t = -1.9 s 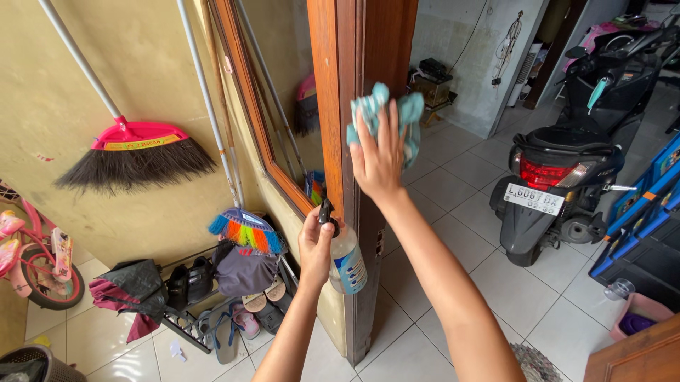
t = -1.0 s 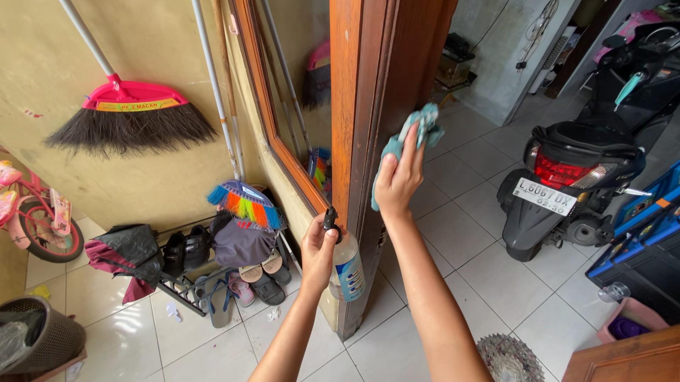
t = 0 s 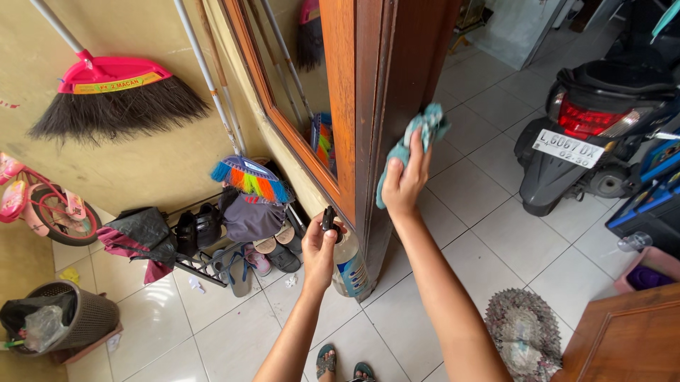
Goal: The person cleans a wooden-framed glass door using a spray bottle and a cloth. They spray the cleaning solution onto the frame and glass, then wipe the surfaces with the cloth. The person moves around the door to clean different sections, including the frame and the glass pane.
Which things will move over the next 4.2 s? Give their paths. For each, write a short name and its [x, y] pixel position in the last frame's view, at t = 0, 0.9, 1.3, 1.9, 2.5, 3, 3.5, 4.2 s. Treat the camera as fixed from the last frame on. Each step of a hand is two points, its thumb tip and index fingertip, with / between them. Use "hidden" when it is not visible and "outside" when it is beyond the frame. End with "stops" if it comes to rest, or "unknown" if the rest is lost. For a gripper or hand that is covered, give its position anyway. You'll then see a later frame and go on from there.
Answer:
clear spray bottle with blue label and black nozzle: [346, 261] [338, 261] [338, 260] [333, 268] [330, 266] [341, 266] stops
teal cleaning cloth: [412, 146] [404, 153] [408, 171] [375, 166] [389, 208] [389, 170] [390, 179] [411, 134]
left hand: [334, 229]/[336, 215] [331, 231]/[333, 217] [332, 234]/[330, 218] [326, 242]/[325, 226] [321, 242]/[321, 229] [331, 241]/[327, 228] [328, 242]/[322, 230] [333, 241]/[332, 229]
right hand: [397, 158]/[417, 129] [399, 163]/[424, 132] [384, 192]/[409, 169] [356, 181]/[370, 160] [359, 224]/[381, 211] [365, 187]/[381, 166] [362, 203]/[361, 187] [389, 153]/[383, 134]

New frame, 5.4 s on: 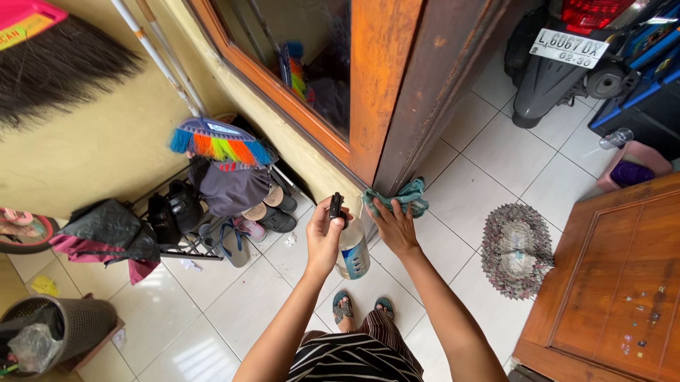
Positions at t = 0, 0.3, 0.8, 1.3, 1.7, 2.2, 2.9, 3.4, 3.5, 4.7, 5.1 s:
clear spray bottle with blue label and black nozzle: [350, 244] [351, 243] [350, 251] [373, 251] [406, 236] [429, 239] [385, 271] [276, 271] [267, 270] [220, 165] [227, 99]
teal cleaning cloth: [397, 199] [419, 174] [407, 193] [445, 157] [434, 161] [439, 188] [379, 203] [292, 219] [285, 215] [226, 127] [271, 76]
left hand: [341, 217]/[341, 200] [343, 217]/[344, 201] [342, 225]/[343, 208] [363, 225]/[360, 207] [395, 212]/[385, 195] [407, 212]/[404, 199] [353, 241]/[362, 224] [237, 242]/[257, 224] [230, 240]/[248, 223] [189, 133]/[210, 131] [201, 67]/[218, 67]
right hand: [382, 215]/[368, 206] [397, 187]/[403, 175] [396, 205]/[418, 184] [442, 166]/[457, 133] [429, 165]/[444, 139] [449, 157]/[428, 149] [370, 167]/[347, 172] [294, 210]/[278, 201] [285, 208]/[272, 199] [229, 126]/[220, 132] [274, 69]/[264, 71]

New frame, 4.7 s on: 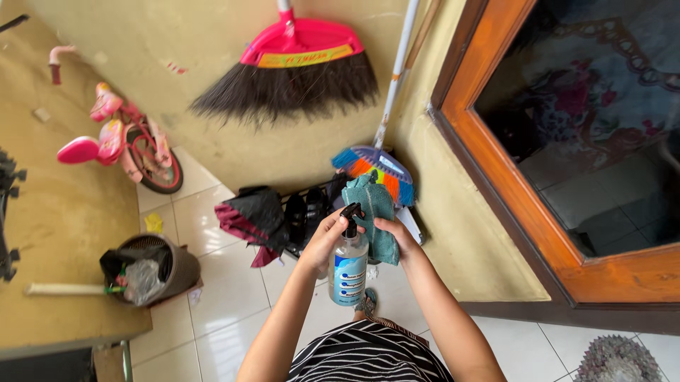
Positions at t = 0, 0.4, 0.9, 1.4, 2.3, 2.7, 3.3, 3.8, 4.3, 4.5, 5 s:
clear spray bottle with blue label and black nozzle: [348, 262] [397, 200] [481, 156] [518, 176] [462, 163] [441, 157] [444, 148] [441, 142] [437, 146] stops
teal cleaning cloth: [374, 214] [449, 193] [539, 201] [575, 233] [612, 124] [544, 141] [572, 106] [506, 155] [510, 156] [493, 169] [533, 136]
left hand: [345, 217]/[360, 215] [398, 158]/[410, 161] [493, 120]/[500, 118] [545, 143]/[545, 154] [491, 138]/[494, 143] [465, 135]/[473, 139] [466, 124]/[476, 122] [458, 119]/[466, 116] [454, 124]/[462, 124] [452, 125]/[460, 125] [451, 130]/[460, 126]
right hand: [379, 219]/[363, 212] [459, 193]/[443, 180] [555, 200]/[533, 188] [592, 233]/[570, 219] [571, 136]/[614, 118] [519, 143]/[522, 137] [551, 119]/[552, 110] [491, 155]/[492, 152] [493, 160]/[494, 150] [477, 167]/[478, 160] [515, 137]/[515, 135]

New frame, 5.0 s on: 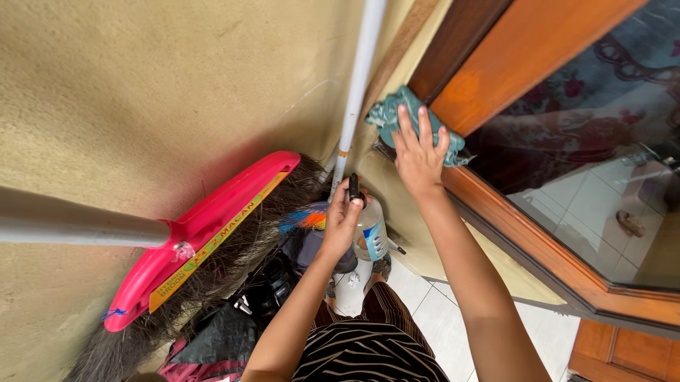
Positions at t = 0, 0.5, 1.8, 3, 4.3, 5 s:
clear spray bottle with blue label and black nozzle: [368, 224] [373, 234] [397, 228] [385, 192] [426, 99] [432, 89]
teal cleaning cloth: [414, 125] [422, 175] [480, 205] [422, 122] outside [468, 41]
left hand: [362, 199]/[359, 180] [371, 209]/[367, 191] [402, 201]/[399, 184] [378, 163]/[374, 147] [416, 60]/[411, 47] [419, 42]/[418, 32]
right hand: [403, 139]/[400, 137] [412, 190]/[409, 181] [465, 209]/[462, 207] [416, 137]/[408, 129] outside [467, 54]/[457, 48]

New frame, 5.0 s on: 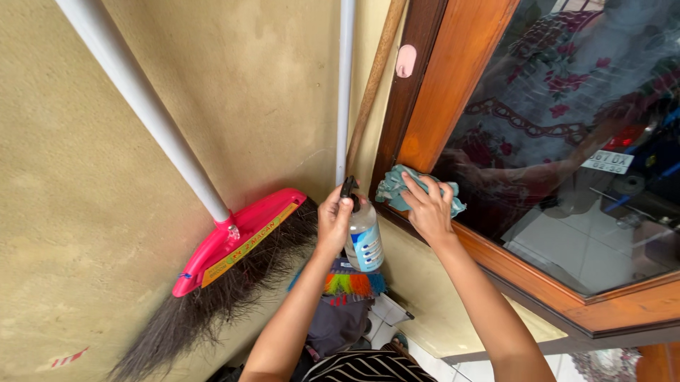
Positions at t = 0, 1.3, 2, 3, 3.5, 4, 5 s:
clear spray bottle with blue label and black nozzle: [362, 232] [375, 221] [367, 223] [378, 250] [375, 246] [375, 243] [372, 232]
teal cleaning cloth: [416, 191] [447, 134] [411, 162] [418, 208] [451, 134] [424, 191] [445, 136]
left hand: [351, 196]/[359, 184] [383, 182]/[385, 181] [363, 189]/[365, 176] [374, 223]/[370, 205] [372, 217]/[370, 199] [375, 214]/[371, 196] [369, 196]/[371, 180]
right hand: [416, 200]/[406, 195] [451, 157]/[449, 149] [402, 175]/[397, 167] [411, 221]/[404, 212] [440, 155]/[433, 141] [420, 203]/[407, 193] [437, 157]/[428, 140]

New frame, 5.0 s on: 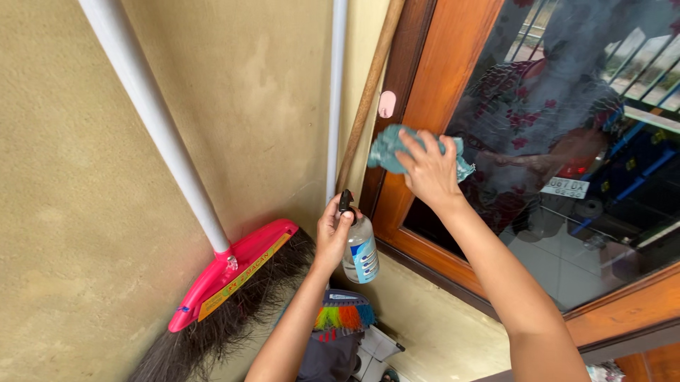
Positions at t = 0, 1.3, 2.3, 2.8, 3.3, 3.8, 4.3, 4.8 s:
clear spray bottle with blue label and black nozzle: [358, 244] [367, 220] [360, 205] [372, 191] [385, 134] [377, 164] [374, 156] [376, 156]
teal cleaning cloth: [414, 152] [444, 40] [445, 28] [427, 132] [533, 33] [513, 37] outside [450, 83]
left hand: [352, 211]/[353, 196] [363, 182]/[366, 168] [355, 166]/[356, 150] [361, 145]/[364, 133] [383, 75]/[387, 69] [375, 114]/[377, 110] [394, 98]/[394, 91] [396, 102]/[393, 94]
right hand: [410, 171]/[400, 156] [419, 60]/[425, 55] [417, 47]/[432, 25] [422, 141]/[416, 127] [529, 41]/[533, 8] [504, 54]/[504, 24] outside [429, 104]/[423, 91]

